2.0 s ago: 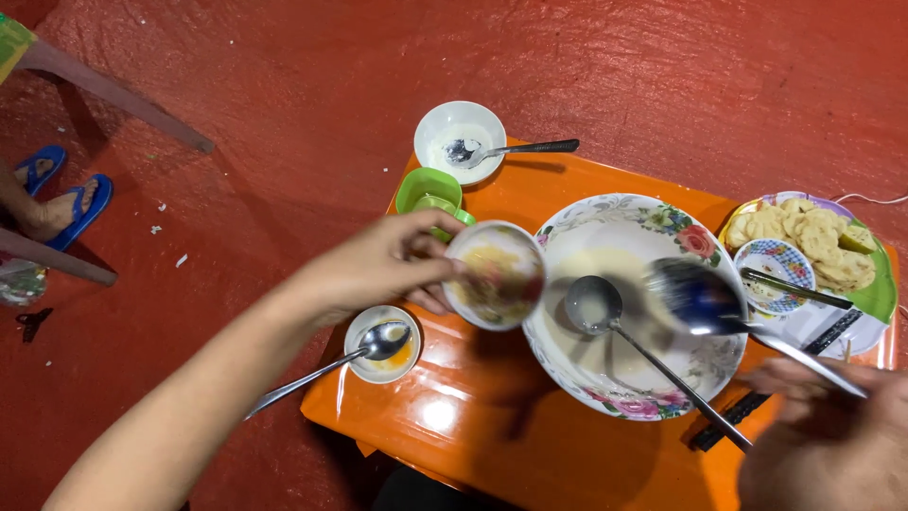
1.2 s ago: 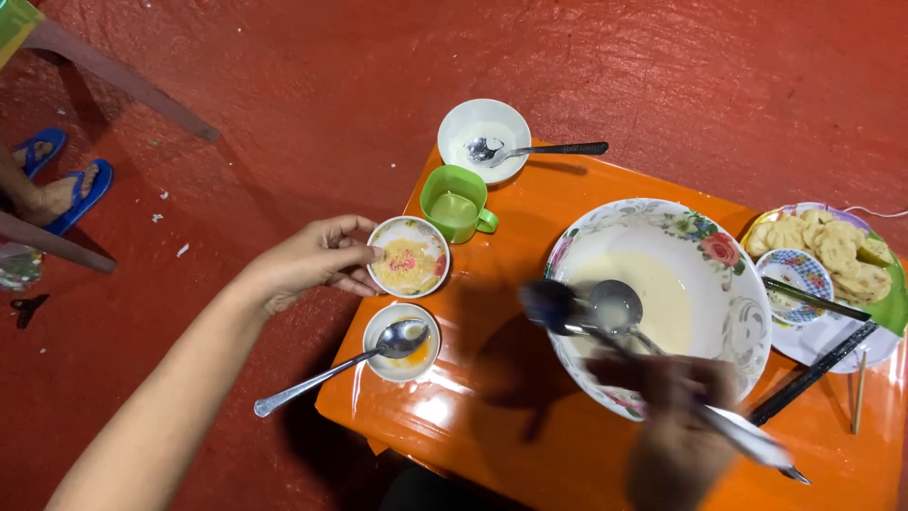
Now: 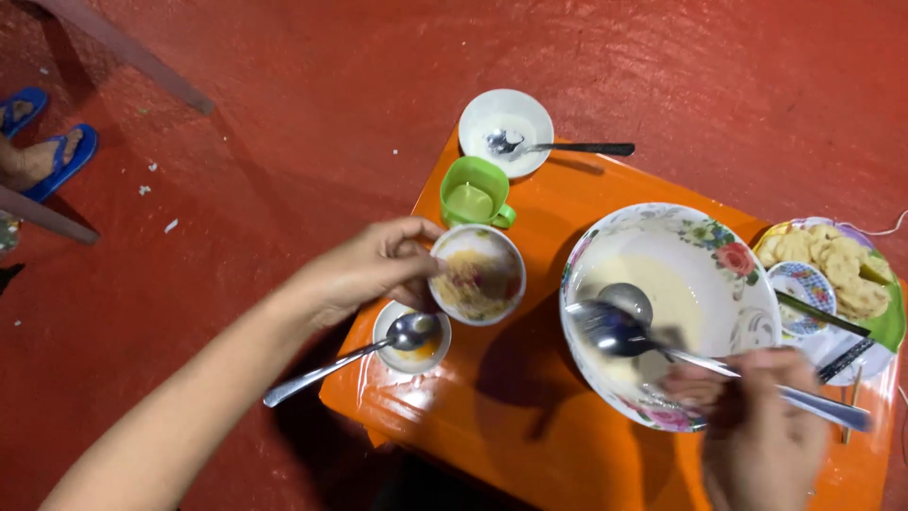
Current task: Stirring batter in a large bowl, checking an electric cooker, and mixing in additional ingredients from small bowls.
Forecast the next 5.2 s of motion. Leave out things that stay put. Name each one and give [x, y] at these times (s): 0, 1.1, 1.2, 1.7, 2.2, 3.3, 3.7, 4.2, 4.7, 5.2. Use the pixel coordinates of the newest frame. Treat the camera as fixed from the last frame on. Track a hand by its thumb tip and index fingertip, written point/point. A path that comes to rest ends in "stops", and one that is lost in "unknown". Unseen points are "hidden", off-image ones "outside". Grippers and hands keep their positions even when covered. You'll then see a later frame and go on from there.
small floral bowl of yellow granules: [477, 274] [514, 275] [522, 282] [549, 294] [536, 279] [500, 255] [399, 219] [369, 223] [397, 243] [491, 270]
long metal spoon: [681, 356] [722, 357] [711, 361] [674, 351] [779, 381] [800, 365] [528, 327] [504, 309] [571, 322] [721, 390]
left hand: [445, 268]/[455, 251] [481, 265]/[482, 254] [489, 273]/[488, 258] [510, 283]/[511, 270] [501, 269]/[500, 257] [464, 254]/[464, 240] [367, 225]/[365, 211] [338, 231]/[339, 219] [366, 250]/[365, 236] [454, 270]/[453, 254]
right hand: [750, 362]/[749, 365] [794, 346]/[785, 351] [759, 348]/[738, 364] [727, 344]/[725, 363] [828, 376]/[821, 394] [903, 393]/[881, 417] [538, 331]/[539, 349] [518, 307]/[515, 327] [612, 327]/[610, 339] [791, 399]/[789, 431]

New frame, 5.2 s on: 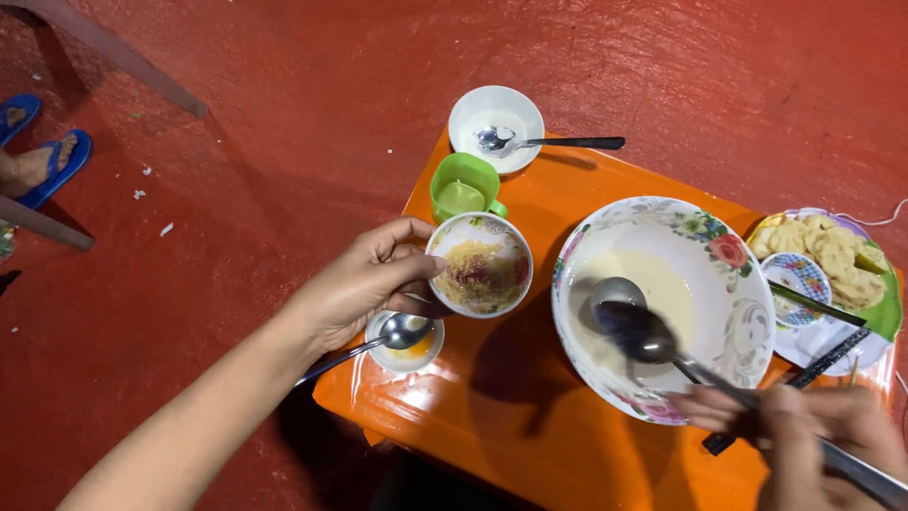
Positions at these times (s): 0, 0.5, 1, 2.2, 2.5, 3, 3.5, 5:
small floral bowl of yellow granules: [480, 264] [414, 238] [421, 250] [421, 250] [421, 250] [421, 250] [426, 254] [552, 340]
long metal spoon: [714, 380] [789, 370] [761, 372] [561, 371] [510, 320] [538, 320] [568, 350] [668, 345]
long metal spoon: [350, 353] [350, 353] [350, 353] [340, 343] [350, 341] [351, 332] stops
left hand: [443, 265]/[443, 249] [384, 237]/[387, 227] [396, 238]/[394, 217] [324, 343]/[350, 338] [344, 350]/[348, 368] [354, 267]/[346, 252] [393, 248]/[405, 235] [521, 354]/[526, 296]
right hand: [783, 387]/[782, 419] [814, 387]/[819, 395] [786, 430]/[748, 387] [601, 405]/[604, 393] [539, 348]/[537, 341] [570, 353]/[570, 345] [608, 379]/[609, 375] [740, 330]/[702, 338]

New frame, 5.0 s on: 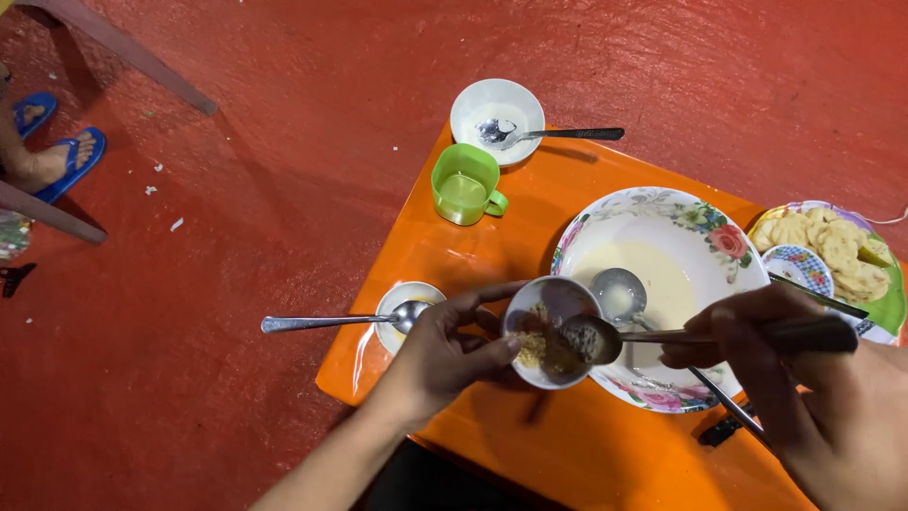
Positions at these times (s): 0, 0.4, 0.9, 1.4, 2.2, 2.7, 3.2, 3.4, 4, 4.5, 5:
small floral bowl of yellow granules: [552, 332] [545, 311] [535, 307] [426, 300] [440, 249] stops
long metal spoon: [667, 336] [661, 342] [619, 343] [865, 270] [519, 276] [479, 272] [483, 277] [483, 277] [483, 277] [467, 291] [388, 251]
metal ladle: [648, 326] [648, 326] [648, 326] [648, 326] [648, 326] [648, 326] [648, 326] [648, 326] [648, 326] [648, 326] [748, 342]
left hand: [520, 345]/[526, 288] [514, 334]/[504, 285] [494, 335]/[491, 281] [383, 313]/[395, 267] [395, 220]/[395, 199] [349, 373]/[341, 350] [394, 352]/[373, 324] [385, 349]/[361, 323] [508, 358]/[491, 325] [506, 330]/[524, 312] [354, 242]/[328, 212]
right hand: [738, 319]/[701, 328] [771, 380]/[691, 353] [706, 444]/[702, 452] [903, 390]/[869, 353] [580, 296]/[555, 289] [520, 290]/[505, 274] [521, 377]/[523, 337] [554, 449]/[537, 423] [764, 494]/[727, 491] [813, 509]/[784, 488] [782, 460]/[801, 422]

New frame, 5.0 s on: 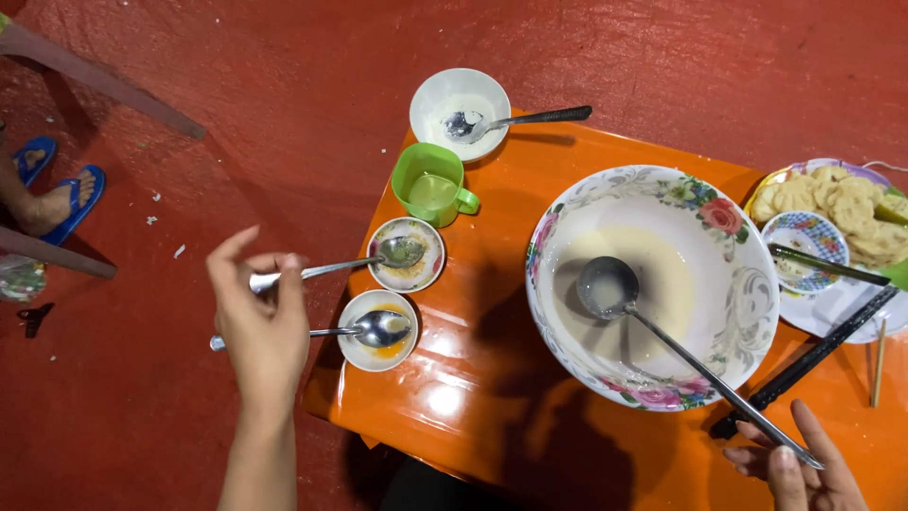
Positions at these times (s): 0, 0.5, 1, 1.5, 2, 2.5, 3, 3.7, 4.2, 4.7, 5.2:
metal ladle: [671, 345] [673, 327] [667, 335] [673, 312] [718, 314] [761, 331] [761, 342] [704, 357] [721, 274] [665, 308] [690, 270]
left hand: [290, 263]/[257, 236] [284, 259]/[238, 228] [546, 373]/[501, 306] [557, 349]/[514, 273] [567, 358]/[518, 284] [569, 351]/[526, 275] [562, 334]/[521, 267] [552, 349]/[517, 276] [552, 348]/[512, 277] [554, 346]/[515, 273] [556, 340]/[521, 272]
right hand: [779, 450]/[801, 405] [797, 407]/[794, 372] [779, 401]/[752, 382] [763, 377]/[739, 357] [808, 381]/[791, 364] [864, 397]/[845, 388] [870, 403]/[824, 393] [807, 408]/[787, 399] [786, 340]/[775, 320] [800, 344]/[786, 358] [784, 314]/[776, 324]

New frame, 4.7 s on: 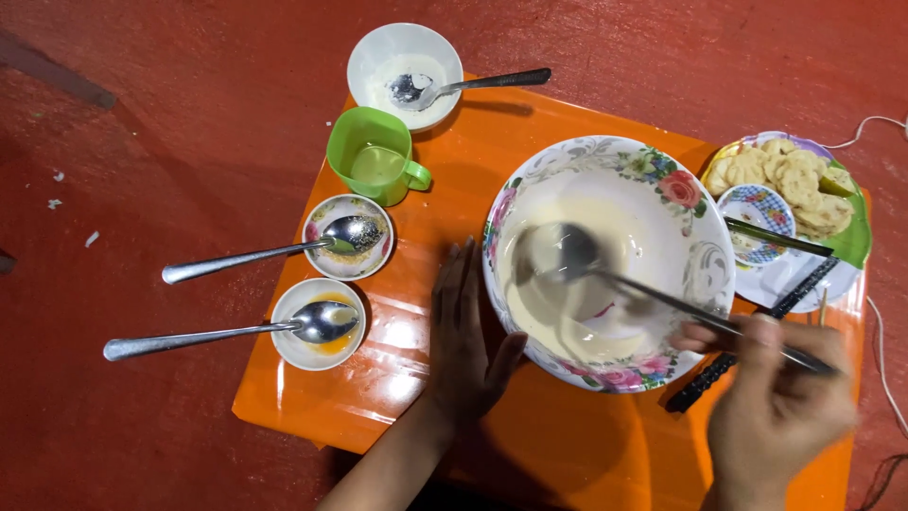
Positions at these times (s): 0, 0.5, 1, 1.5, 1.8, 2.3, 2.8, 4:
metal ladle: [638, 288] [665, 248] [714, 298] [728, 297] [649, 326] [715, 314] [623, 306] [680, 331]
right hand: [775, 322]/[759, 336] [762, 291]/[751, 302] [876, 349]/[847, 339] [850, 347]/[820, 336] [766, 339]/[743, 341] [817, 361]/[789, 355] [679, 358]/[658, 348] [801, 388]/[779, 374]

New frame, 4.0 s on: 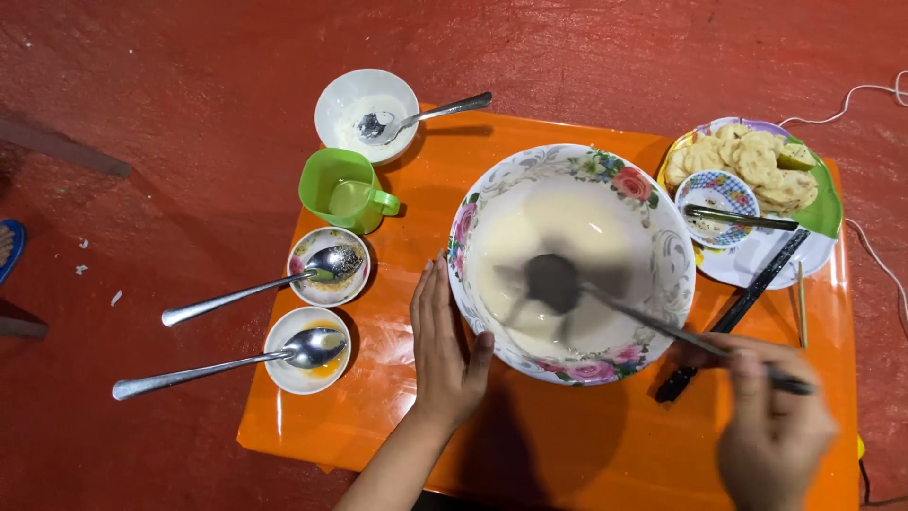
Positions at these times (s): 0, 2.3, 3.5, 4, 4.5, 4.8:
metal ladle: [634, 314] [635, 299] [634, 292] [618, 289] [635, 296] [665, 295]
left hand: [490, 334]/[444, 265] [369, 67]/[355, 47] [388, 207]/[373, 179] unknown
right hand: [747, 354]/[729, 343] [708, 332]/[687, 330] [701, 331]/[684, 331] [680, 330]/[671, 326] [687, 332]/[677, 330] [734, 327]/[726, 330]

